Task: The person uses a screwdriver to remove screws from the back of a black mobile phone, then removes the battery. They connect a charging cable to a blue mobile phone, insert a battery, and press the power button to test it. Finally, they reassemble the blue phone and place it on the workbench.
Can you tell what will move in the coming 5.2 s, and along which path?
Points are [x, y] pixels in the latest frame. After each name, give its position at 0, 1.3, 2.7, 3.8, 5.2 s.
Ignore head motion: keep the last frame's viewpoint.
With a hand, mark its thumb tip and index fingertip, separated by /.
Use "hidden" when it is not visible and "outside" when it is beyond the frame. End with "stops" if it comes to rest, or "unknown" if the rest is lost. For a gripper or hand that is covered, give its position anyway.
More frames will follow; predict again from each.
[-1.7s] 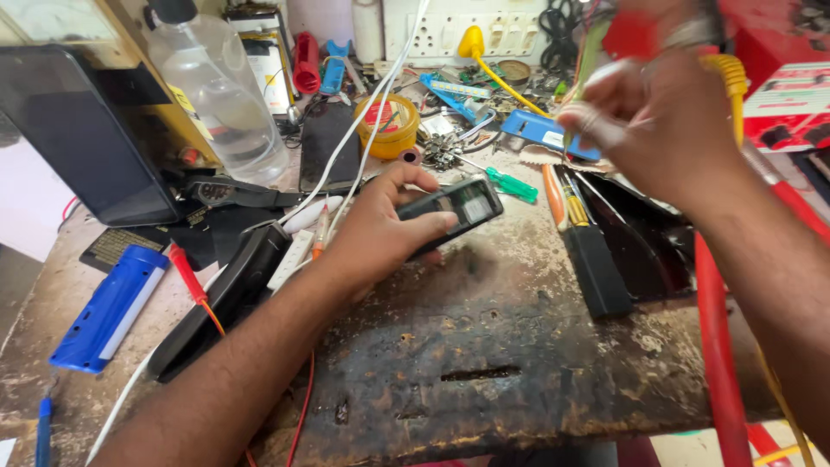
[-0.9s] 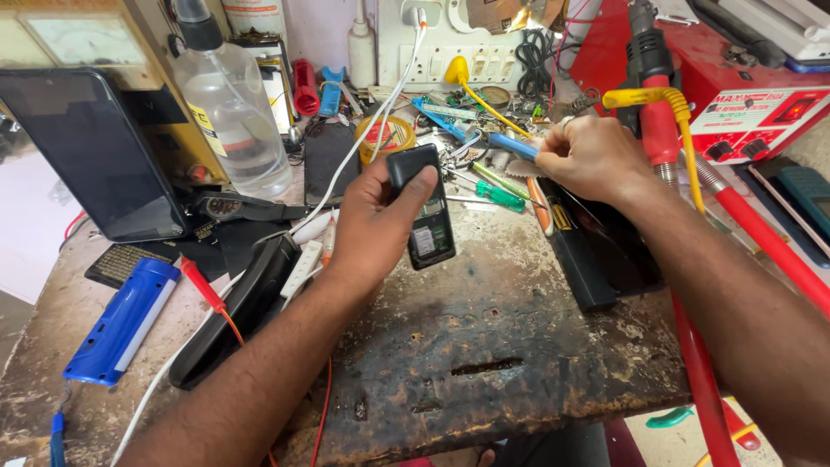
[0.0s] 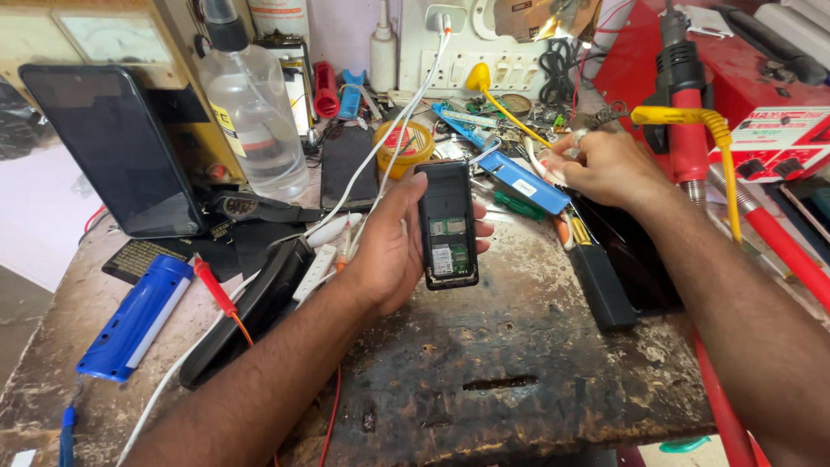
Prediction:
blue and black keypad phone: [447, 223] [432, 204] [443, 204] [474, 237] [471, 254]
red phone battery: [554, 175] [522, 145] [446, 224] hidden hidden
white charging cable: [381, 188] [381, 188] [381, 188] [381, 188] [237, 364]
beige cleaning cloth: [560, 158] hidden [573, 170] stops
red test probe with lead: [214, 287] [214, 287] [214, 287] [214, 287] [274, 200]
orange test probe with lead: [341, 259] [341, 259] [341, 259] [341, 259] [264, 233]
left hand: [414, 173]/[461, 184] [410, 157]/[437, 143] [421, 165]/[443, 149] [429, 119]/[436, 90] [166, 271]/[167, 264]
right hand: [549, 168]/[558, 151] [549, 146]/[519, 107] [448, 247]/[443, 192] [485, 249]/[462, 173] [298, 327]/[298, 315]

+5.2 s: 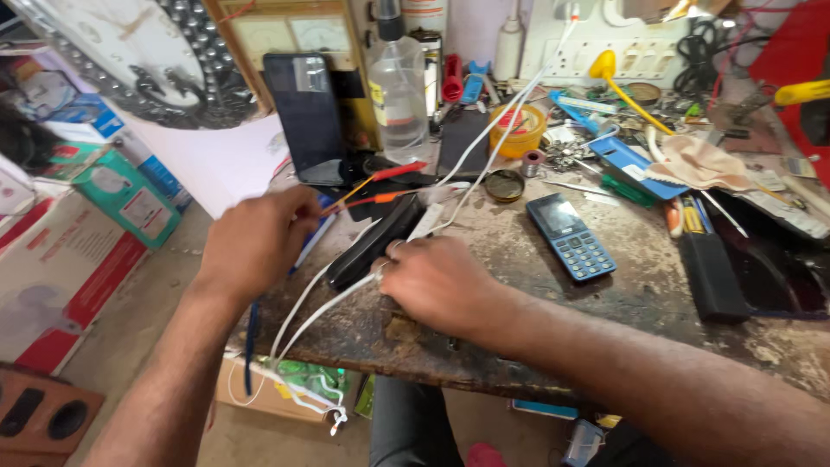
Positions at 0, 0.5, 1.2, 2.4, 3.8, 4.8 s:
blue and black keypad phone: [571, 237] [571, 237] [571, 237] [571, 238] [567, 137] [572, 145]
white charging cable: [357, 285] [413, 222] [449, 332] [635, 399] [637, 304] [652, 316]
left hand: [315, 216]/[316, 211] [419, 267]/[428, 271] [269, 156]/[297, 167] [533, 217]/[528, 218] [565, 147]/[539, 109] [574, 154]/[534, 116]
right hand: [401, 283]/[403, 274] [451, 169]/[456, 161] [687, 437]/outside [559, 267]/[610, 242] [620, 210]/[617, 188] [618, 208]/[630, 197]

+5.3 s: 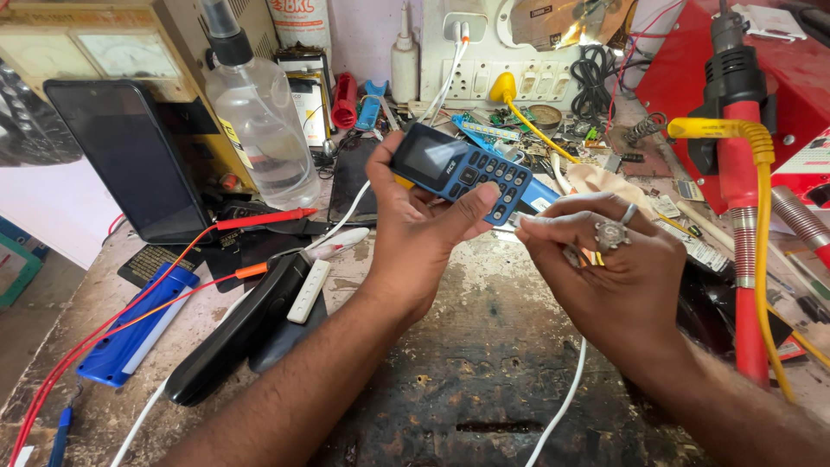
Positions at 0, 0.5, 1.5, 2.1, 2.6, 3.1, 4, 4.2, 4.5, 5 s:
blue and black keypad phone: [460, 174] [458, 165] [451, 196] [483, 231] [470, 234] [467, 233] [460, 210] [463, 210] [468, 210] [496, 205]
blue phone back cover: [539, 197] [539, 197] [539, 197] [539, 197] [539, 197] [545, 200] [547, 182] [530, 185] [515, 176] [537, 221]
white charging cable: [577, 376] [571, 372] [509, 365] [501, 384] [497, 382] [490, 381] [494, 369] [495, 369] [497, 373] [511, 365]
beige cleaning cloth: [603, 183] [603, 183] [603, 183] [591, 202] [635, 243] [694, 239] stops
left hand: [485, 193]/[411, 140] [467, 186]/[402, 125] [449, 201]/[427, 143] [479, 226]/[478, 192] [477, 256]/[455, 194] [476, 251]/[459, 197] [454, 213]/[451, 187] [460, 211]/[457, 186] [466, 211]/[460, 186] [488, 224]/[481, 180]
right hand: [528, 231]/[535, 229] [518, 228]/[525, 220] [508, 255]/[507, 253] [605, 192]/[613, 173] [635, 221]/[633, 218] [550, 225]/[568, 204] [544, 227]/[583, 148] [564, 225]/[542, 172] [563, 230]/[534, 189] [532, 252]/[530, 199]

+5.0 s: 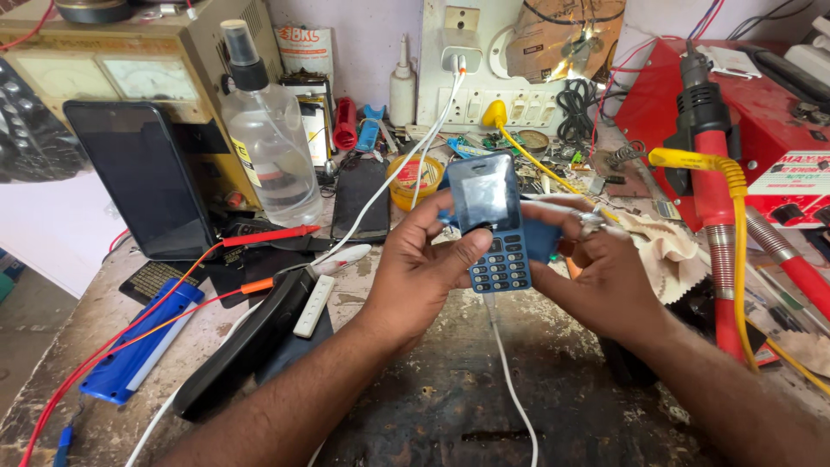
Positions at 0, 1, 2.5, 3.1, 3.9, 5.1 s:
blue and black keypad phone: [490, 223] [498, 274] [500, 266] [512, 284] [501, 265] [490, 255]
blue phone back cover: [534, 236] [542, 256] [549, 318] [559, 321] [554, 308] [533, 308]
white charging cable: [507, 379] [464, 401] [449, 410] [444, 418] [438, 413] [434, 411]
left hand: [483, 241]/[475, 199] [493, 249]/[500, 227] [526, 316]/[515, 260] [533, 320]/[514, 273] [523, 312]/[512, 267] [514, 298]/[506, 247]
right hand: [524, 268]/[521, 217] [510, 276]/[508, 251] [509, 269]/[526, 227] [520, 241]/[541, 249] [536, 228]/[524, 211] [520, 266]/[517, 214]

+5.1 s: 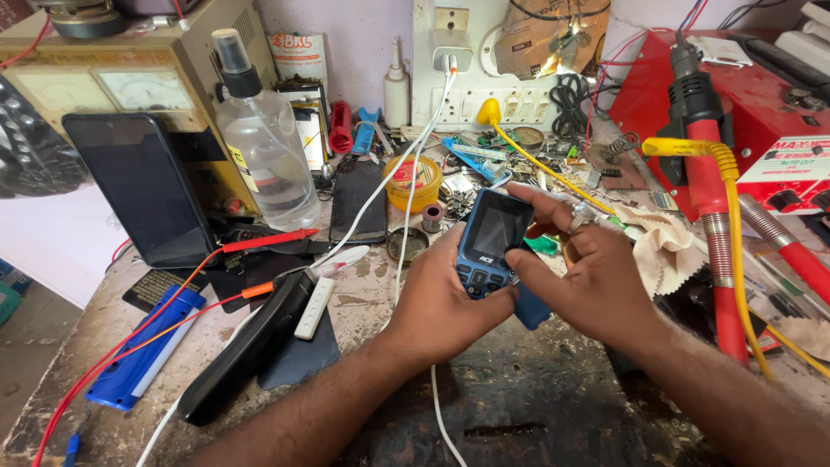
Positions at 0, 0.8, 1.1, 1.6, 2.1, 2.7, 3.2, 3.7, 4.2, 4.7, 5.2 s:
blue and black keypad phone: [489, 252] [501, 257] [519, 269] [504, 259] [519, 269] [486, 252] [503, 240] [519, 261] [506, 281] [482, 244] [473, 245]
blue phone back cover: [528, 301] [536, 313] [555, 315] [545, 318] [560, 320] [522, 291] [531, 318] [547, 323] [543, 327] [529, 290] [525, 290]
white charging cable: [437, 409] [439, 411] [440, 418] [432, 414] [445, 418] [426, 408] [433, 416] [426, 419] [423, 418] [425, 411] [423, 410]
beige cleaning cloth: [664, 246] [664, 246] [664, 246] [664, 246] [664, 246] [643, 265] [479, 292] [499, 294] [505, 244] [581, 249] [595, 250]
left hand: [513, 294]/[504, 243] [520, 302]/[511, 257] [533, 318]/[516, 270] [519, 310]/[513, 262] [543, 316]/[523, 268] [506, 296]/[489, 256] [517, 304]/[509, 275] [522, 317]/[509, 253] [517, 322]/[516, 270] [509, 293]/[497, 250] [504, 287]/[493, 240]
right hand: [519, 262]/[514, 210] [510, 260]/[526, 216] [539, 212]/[555, 239] [506, 279]/[522, 216] [516, 225]/[540, 234] [640, 231]/[665, 215] [504, 268]/[507, 246] [511, 294]/[497, 198] [521, 244]/[521, 196] [596, 231]/[612, 222] [524, 273]/[523, 259]

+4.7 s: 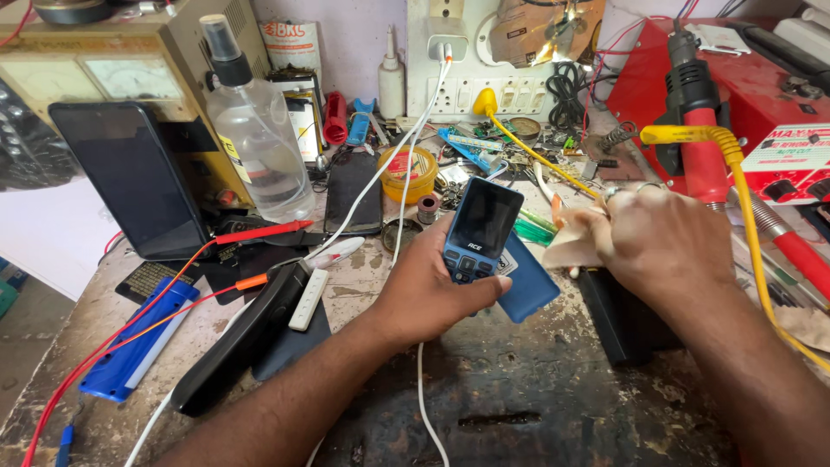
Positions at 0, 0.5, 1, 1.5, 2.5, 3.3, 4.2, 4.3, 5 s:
blue and black keypad phone: [479, 236] [469, 236] [438, 225] [480, 233] [426, 221] [441, 225] [450, 218] [449, 224] [473, 227]
blue phone back cover: [523, 280] [520, 280] [518, 300] stops
red phone battery: hidden hidden [448, 244] [482, 275] [505, 286] [510, 296] stops
orange-red phone battery: hidden hidden hidden hidden hidden hidden outside outside [478, 241]
white charging cable: [421, 402] [419, 401] [421, 387] [444, 385] [421, 404] [431, 415] [435, 403] [435, 400] [458, 398]
beige cleaning cloth: [577, 240] [590, 241] [612, 243] [612, 243] [612, 243] [612, 243] [612, 243] [612, 243] hidden
left hand: [505, 285]/[494, 241] [500, 278]/[489, 231] [430, 229]/[477, 224] [464, 253]/[499, 227] [447, 259]/[403, 213] [483, 255]/[422, 199] [468, 231]/[461, 211] [445, 218]/[474, 205] [423, 201]/[501, 236]
right hand: [592, 223]/[609, 214] [520, 265]/[519, 251] [506, 283]/[502, 256] [499, 247]/[472, 226] [497, 274]/[502, 261] [761, 317]/[769, 305] outside outside [494, 229]/[489, 208]

